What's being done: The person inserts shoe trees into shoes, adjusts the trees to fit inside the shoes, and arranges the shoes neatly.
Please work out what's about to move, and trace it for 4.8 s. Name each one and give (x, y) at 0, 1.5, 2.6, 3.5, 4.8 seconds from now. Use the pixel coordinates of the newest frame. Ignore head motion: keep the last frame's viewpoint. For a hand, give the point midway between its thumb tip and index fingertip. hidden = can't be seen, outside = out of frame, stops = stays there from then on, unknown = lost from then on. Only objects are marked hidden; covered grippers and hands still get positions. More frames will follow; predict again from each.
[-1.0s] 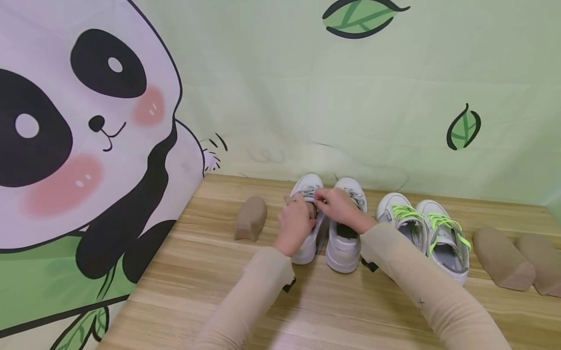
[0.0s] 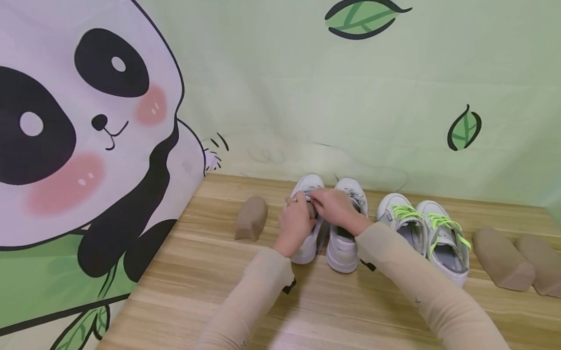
left hand: (304, 208) (297, 206) (304, 210) (304, 208) (270, 208)

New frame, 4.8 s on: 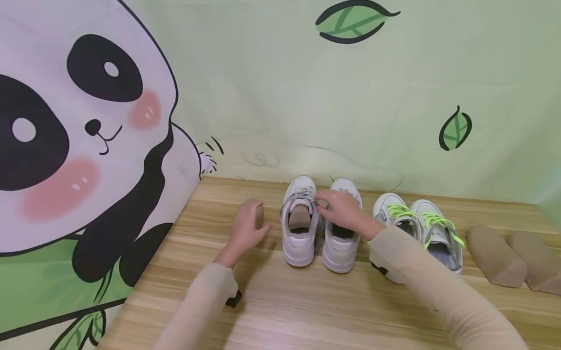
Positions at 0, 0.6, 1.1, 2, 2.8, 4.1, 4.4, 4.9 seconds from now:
left hand: (266, 210) (253, 216) (253, 217) (248, 218) (247, 221) (248, 223) (247, 221) (249, 216)
right hand: (309, 201) (321, 201) (331, 208) (336, 212) (339, 211) (340, 206) stops

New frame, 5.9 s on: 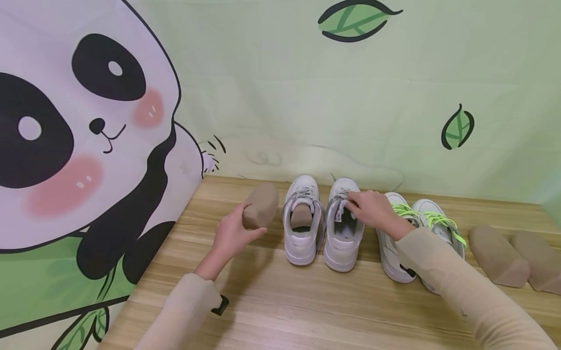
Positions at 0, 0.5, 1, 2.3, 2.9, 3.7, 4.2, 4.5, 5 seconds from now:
brown shoe tree: (260, 207) (275, 207) (287, 212) (310, 225) (320, 230) (334, 232) (339, 230) (341, 229) (343, 230)
left hand: (257, 212) (269, 214) (278, 218) (298, 228) (307, 233) (319, 231) (324, 230) (327, 230) (330, 234)

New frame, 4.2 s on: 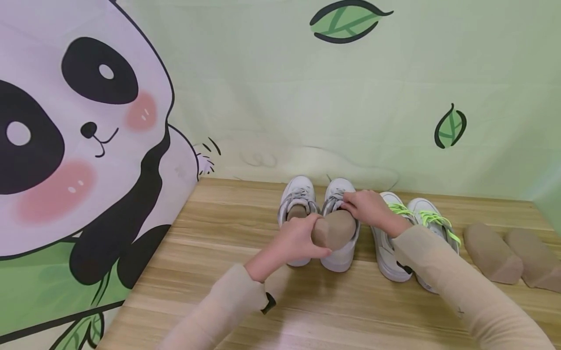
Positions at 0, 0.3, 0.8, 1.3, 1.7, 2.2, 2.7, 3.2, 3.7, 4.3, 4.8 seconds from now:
left hand: (319, 230) (323, 231) (325, 234) (322, 235) (322, 234) (320, 233) (324, 238) (328, 240) stops

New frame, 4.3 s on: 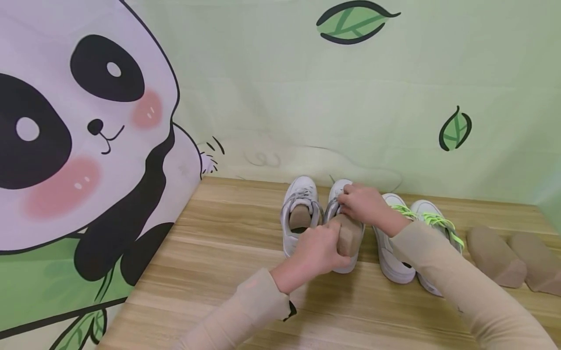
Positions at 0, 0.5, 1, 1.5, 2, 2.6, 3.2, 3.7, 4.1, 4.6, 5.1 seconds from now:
left hand: (334, 241) (335, 240) (336, 240) (336, 242) (337, 238) (338, 235) (340, 227) stops
right hand: (334, 205) (333, 203) (334, 204) (345, 205) (349, 207) (350, 208) (350, 209) (351, 211) (351, 211) (350, 215) (352, 216)

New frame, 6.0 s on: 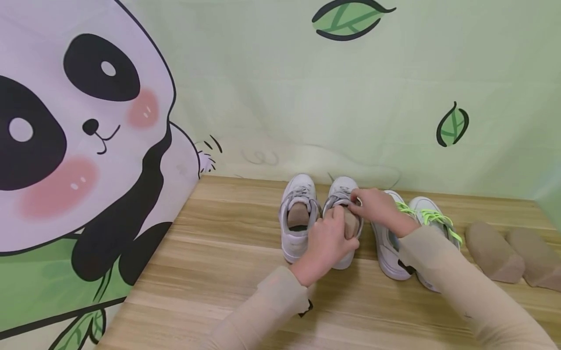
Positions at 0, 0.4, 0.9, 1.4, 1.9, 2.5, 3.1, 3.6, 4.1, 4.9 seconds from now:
left hand: (340, 226) (339, 226) (339, 225) (339, 220) (343, 221) (346, 221) (345, 220) (343, 218) stops

